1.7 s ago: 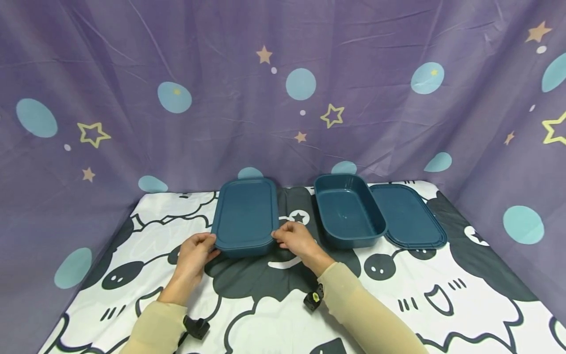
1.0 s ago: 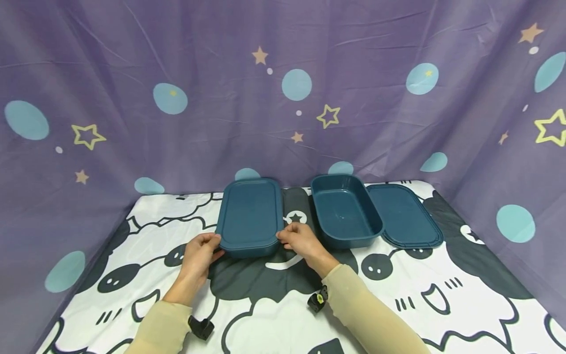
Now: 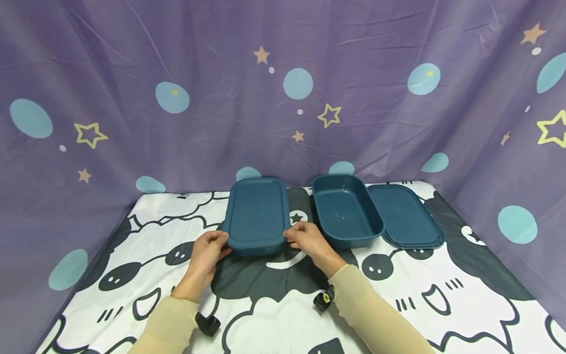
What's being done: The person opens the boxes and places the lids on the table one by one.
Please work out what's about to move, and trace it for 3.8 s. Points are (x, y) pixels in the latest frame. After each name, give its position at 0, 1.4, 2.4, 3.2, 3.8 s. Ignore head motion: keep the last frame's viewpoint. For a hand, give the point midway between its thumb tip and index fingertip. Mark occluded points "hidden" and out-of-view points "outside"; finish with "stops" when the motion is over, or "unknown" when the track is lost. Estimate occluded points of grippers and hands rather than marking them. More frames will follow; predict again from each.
right hand: (280, 234) (280, 221) stops

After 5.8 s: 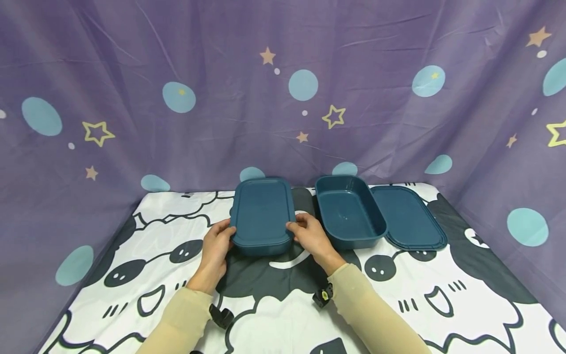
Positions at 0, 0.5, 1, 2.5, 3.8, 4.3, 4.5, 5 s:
left hand: (227, 223) (226, 223) (227, 223) (248, 228) (262, 241) stops

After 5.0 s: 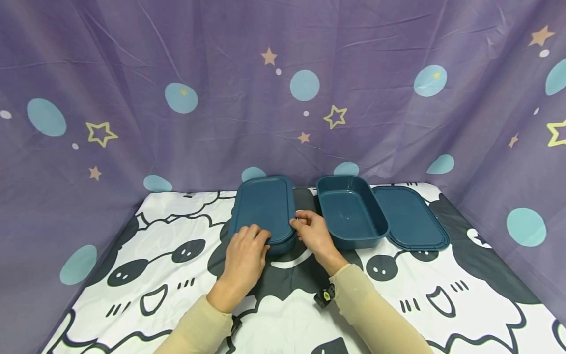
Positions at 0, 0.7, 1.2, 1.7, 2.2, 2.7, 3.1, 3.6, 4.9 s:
teal plastic lid: (264, 208) (263, 206) (263, 205) (262, 203) (260, 201) (259, 200) (258, 198) (256, 196) (249, 192)
left hand: (262, 241) (262, 239) (262, 237) (259, 235) (258, 233) (255, 232) (253, 231) (250, 230) (238, 228)

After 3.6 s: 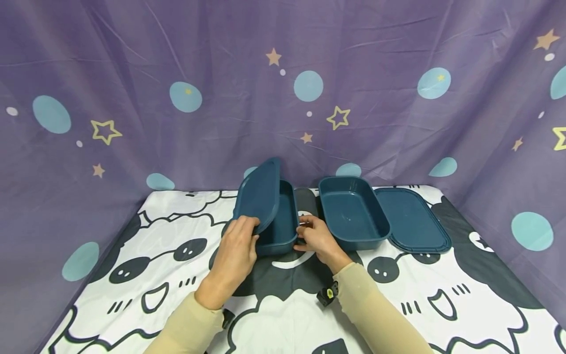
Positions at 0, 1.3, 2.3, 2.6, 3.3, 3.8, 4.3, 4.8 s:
teal plastic lid: (258, 196) (252, 192) (241, 191) (237, 190) (230, 192) (226, 194) (221, 196) (216, 196)
left hand: (252, 229) (241, 227) (228, 227) (226, 227) (218, 227) (214, 228) (208, 228) (203, 229)

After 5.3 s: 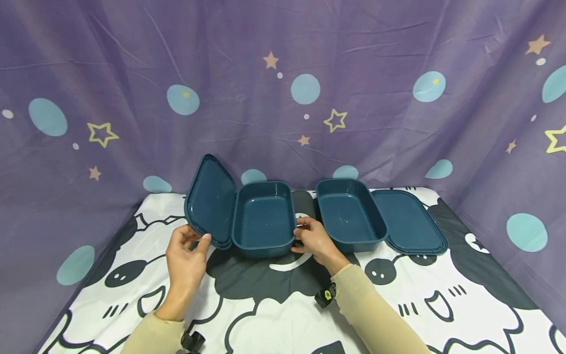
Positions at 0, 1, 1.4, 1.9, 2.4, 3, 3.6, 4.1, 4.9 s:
teal plastic lid: (210, 201) (210, 207) (209, 209) (210, 210) (209, 211) (208, 212) (207, 213) (204, 214) (200, 217)
left hand: (196, 231) (196, 235) (196, 235) (196, 237) (192, 238) (188, 238) (183, 236) (176, 237) (166, 241)

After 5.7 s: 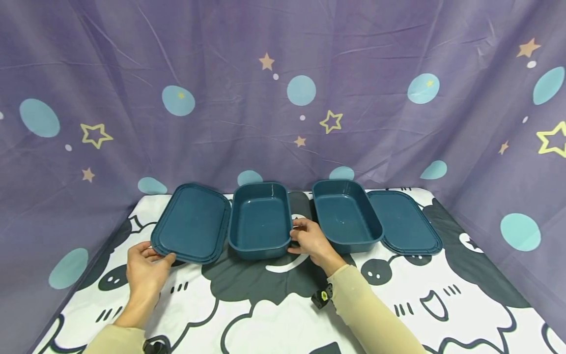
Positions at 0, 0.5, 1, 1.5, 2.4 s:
left hand: (153, 250) (151, 255) (152, 261) (154, 265) (149, 268)

